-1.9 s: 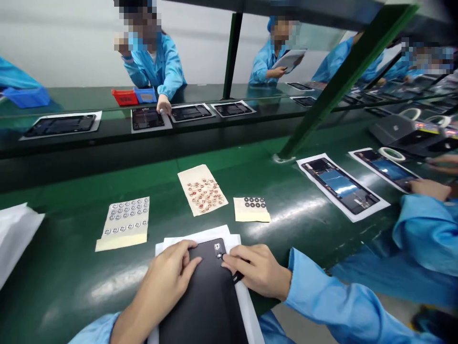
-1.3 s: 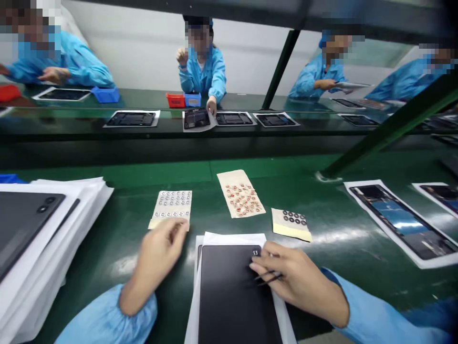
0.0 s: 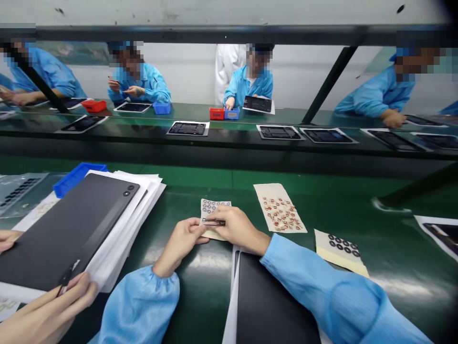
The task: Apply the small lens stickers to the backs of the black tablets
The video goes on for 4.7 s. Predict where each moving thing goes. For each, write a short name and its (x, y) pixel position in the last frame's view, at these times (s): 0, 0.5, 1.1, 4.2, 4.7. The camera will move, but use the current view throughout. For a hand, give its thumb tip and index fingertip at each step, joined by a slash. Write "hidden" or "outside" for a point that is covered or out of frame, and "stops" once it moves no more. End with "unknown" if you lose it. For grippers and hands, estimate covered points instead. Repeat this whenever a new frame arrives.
black tweezers: (214, 223) (281, 227) (331, 296) (348, 266) (344, 263)
large sheet of thin ring stickers: (215, 216) (209, 208) stops
black tablet with white liner: (272, 304) (272, 304) (272, 304) (298, 294) (293, 299)
left hand: (214, 226)/(209, 226) (203, 219)/(189, 210) (269, 251)/(267, 243) (263, 270)/(252, 264) (263, 273)/(253, 261)
right hand: (211, 226)/(207, 224) (267, 227)/(264, 229) (318, 282)/(309, 273) (329, 265)/(315, 270) (316, 260)/(307, 265)

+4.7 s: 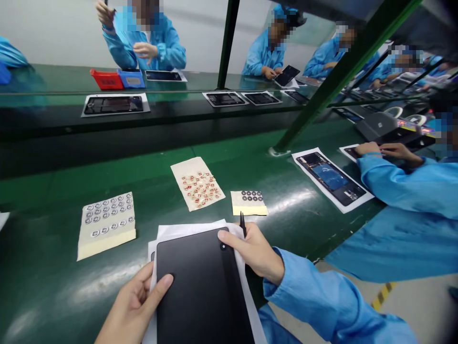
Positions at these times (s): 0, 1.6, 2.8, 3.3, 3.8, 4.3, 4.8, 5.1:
black tweezers: (243, 224) (241, 249) hidden hidden (250, 224) (252, 224) (255, 200) (262, 191)
small sheet of black lens stickers: (249, 203) (249, 203) (249, 203) (249, 203) (249, 203) (250, 199) (245, 211) (248, 204)
black tablet with white liner: (200, 289) (330, 179) stops
left hand: (174, 275)/(176, 258) (66, 290)/(71, 268) (205, 244)/(208, 244) (207, 245)/(212, 241) (191, 191)/(190, 191) (220, 193)/(219, 201) (246, 211)/(247, 202) (247, 207)/(246, 198)
right hand: (219, 235)/(219, 238) (240, 251)/(231, 246) (222, 242)/(221, 239) (226, 253)/(220, 241) (259, 219)/(251, 214) (259, 217)/(254, 216) (248, 200)/(245, 199) (261, 182)/(258, 187)

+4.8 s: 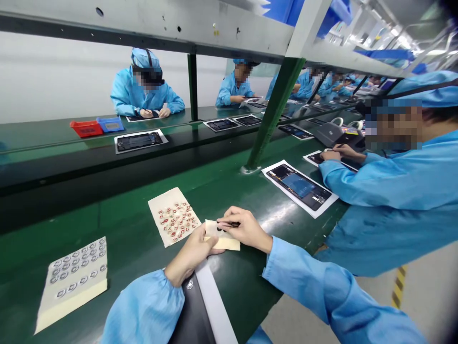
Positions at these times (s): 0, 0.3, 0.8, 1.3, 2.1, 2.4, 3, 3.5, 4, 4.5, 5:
black tweezers: (229, 224) (235, 213) (210, 310) (194, 327) (94, 343) (90, 321) (146, 275) (202, 282) (203, 299) (202, 298) (205, 286)
large sheet of thin ring stickers: (74, 281) (74, 281) (74, 281) (74, 281) (72, 295) (61, 319) (61, 306) (60, 302) stops
small sheet of black lens stickers: (222, 236) (226, 228) stops
left hand: (222, 236)/(223, 227) (224, 231)/(223, 222) (165, 266)/(171, 260) (111, 309)/(119, 301) (25, 340)/(53, 339) outside/(64, 334) outside/(15, 333) (137, 323)/(145, 313) (144, 311)/(150, 304) (143, 315)/(149, 305) (148, 312)/(150, 307)
right hand: (222, 225)/(220, 224) (232, 205)/(232, 210) (205, 293)/(201, 288) (194, 303)/(187, 293) (102, 316)/(102, 313) (78, 334)/(70, 341) (125, 289)/(133, 284) (195, 278)/(189, 281) (201, 289)/(186, 283) (200, 289)/(186, 284) (196, 283)/(185, 283)

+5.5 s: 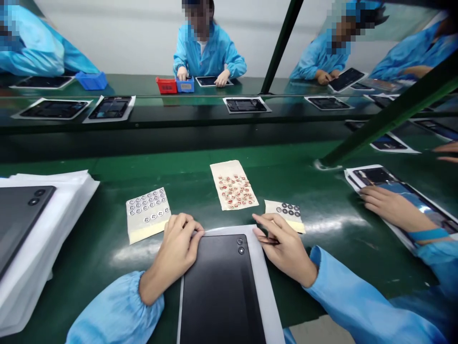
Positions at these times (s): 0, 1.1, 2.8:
black tweezers: (268, 238) (261, 232) (402, 246)
black tablet with white liner: (220, 290) (221, 287) (406, 198)
left hand: (201, 230)/(202, 233) (198, 231)/(198, 231) (247, 239)/(259, 229)
right hand: (259, 233)/(252, 217) (238, 238)/(240, 247) (406, 250)/(419, 239)

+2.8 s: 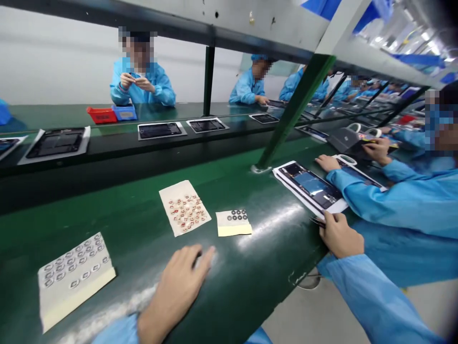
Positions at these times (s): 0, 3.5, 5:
black tweezers: (318, 223) (195, 295) hidden
left hand: (202, 265)/(212, 249) outside (180, 284)/(186, 278)
right hand: (321, 225)/(325, 213) (200, 295)/(201, 290) (200, 282)/(195, 274)

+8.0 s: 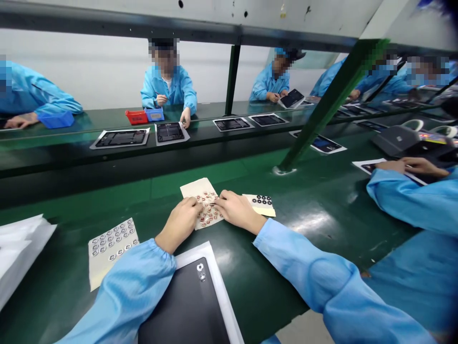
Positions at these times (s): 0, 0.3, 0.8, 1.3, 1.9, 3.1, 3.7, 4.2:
black tweezers: hidden hidden (269, 220) (279, 215) (294, 208) (128, 287) (132, 259) (214, 263)
large sheet of thin ring stickers: (112, 248) (112, 248) (112, 248) (112, 248) (112, 248) (94, 262) (97, 266) (105, 254)
small sheet of black lens stickers: (261, 204) (261, 204) (259, 201) (249, 223) (258, 233) (248, 237) stops
left hand: (198, 210)/(201, 214) (200, 208)/(201, 211) (199, 204)/(203, 204) (258, 228)/(257, 224) (259, 234)/(252, 222) (83, 266)/(85, 285) (124, 274)/(132, 263) (105, 268)/(97, 256)
right hand: (216, 207)/(217, 206) (228, 205)/(229, 204) (276, 216)/(271, 216) (265, 238)/(257, 235) (278, 204)/(277, 209) (139, 269)/(140, 265) (122, 265)/(124, 266) (194, 267)/(203, 272)

